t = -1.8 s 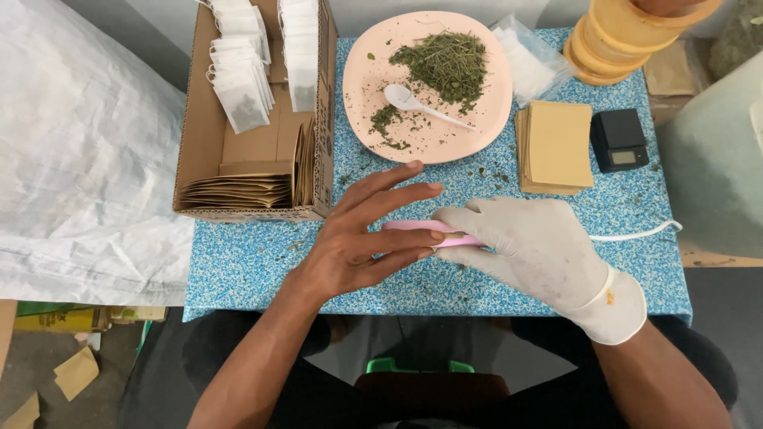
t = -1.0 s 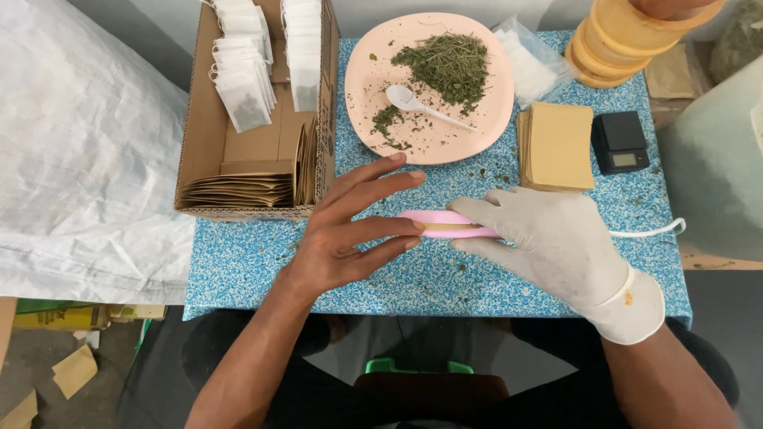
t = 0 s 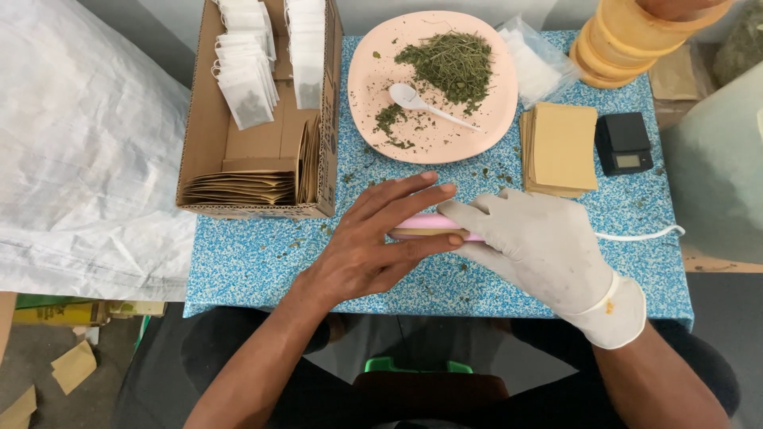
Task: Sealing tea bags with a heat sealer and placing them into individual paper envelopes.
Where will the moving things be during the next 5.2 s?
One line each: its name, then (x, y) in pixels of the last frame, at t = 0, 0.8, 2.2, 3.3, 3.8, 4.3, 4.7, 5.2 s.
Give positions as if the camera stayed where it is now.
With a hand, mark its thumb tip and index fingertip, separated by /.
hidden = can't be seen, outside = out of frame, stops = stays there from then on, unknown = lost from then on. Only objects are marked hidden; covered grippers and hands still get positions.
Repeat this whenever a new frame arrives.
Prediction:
pink heat sealer: (446, 228) (452, 221) (452, 219) (447, 241) (448, 245) (450, 249) (450, 247) (451, 231)
brown paper envelope: (427, 232) (433, 225) (420, 248) (423, 273) (426, 276) (431, 272) (431, 271) (431, 251)
left hand: (429, 244)/(460, 238) (415, 244)/(431, 244) (421, 232)/(426, 188) (433, 258)/(454, 227) (434, 258)/(456, 239) (434, 264)/(461, 245) (435, 260)/(462, 244) (422, 248)/(440, 239)
right hand: (453, 235)/(450, 205) (446, 228)/(457, 207) (452, 236)/(445, 208) (450, 250)/(444, 232) (452, 254)/(447, 240) (455, 259)/(447, 243) (452, 256)/(446, 242) (450, 243)/(442, 220)

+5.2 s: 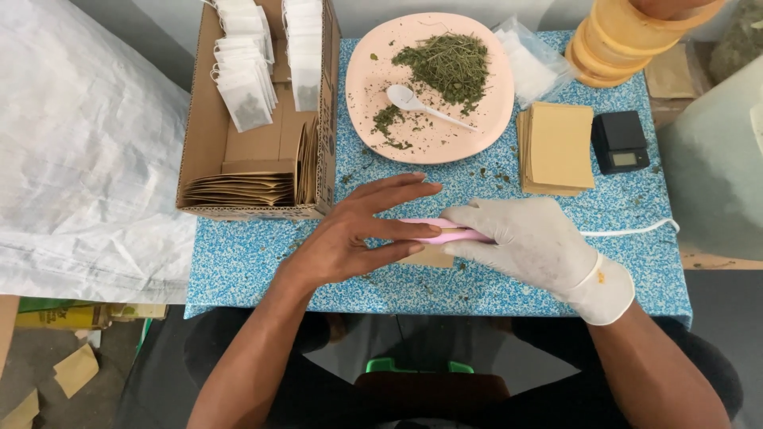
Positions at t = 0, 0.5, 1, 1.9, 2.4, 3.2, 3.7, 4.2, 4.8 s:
pink heat sealer: (448, 231) (453, 225) (456, 215) (453, 211) (452, 219) (450, 218) (448, 215) (452, 200) (449, 196)
brown paper envelope: (428, 251) (428, 245) (428, 242) (420, 242) (424, 249) (423, 246) (420, 240) (422, 224) (418, 229)
left hand: (419, 248)/(436, 239) (409, 242)/(422, 235) (407, 237)/(415, 175) (414, 224)/(426, 224) (424, 239)/(425, 195) (421, 226)/(427, 198) (419, 222)/(425, 191) (407, 225)/(414, 209) (399, 215)/(409, 214)
right hand: (447, 244)/(439, 220) (455, 235)/(443, 210) (462, 233)/(453, 201) (453, 233)/(450, 197) (453, 235)/(447, 205) (451, 234)/(447, 208) (454, 227)/(447, 197) (458, 221)/(451, 183) (455, 217)/(446, 181)

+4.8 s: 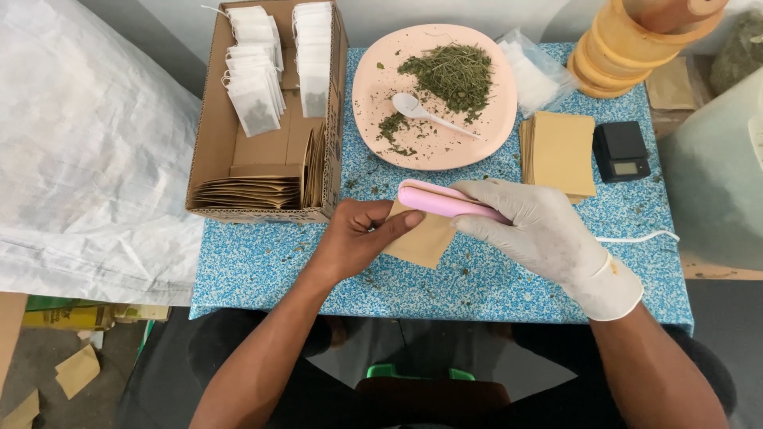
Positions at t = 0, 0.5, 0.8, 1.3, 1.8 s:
left hand: (403, 219)/(413, 218) (404, 219)/(413, 221) (403, 218)/(413, 220) (400, 219)/(409, 223) (410, 218)/(373, 246)

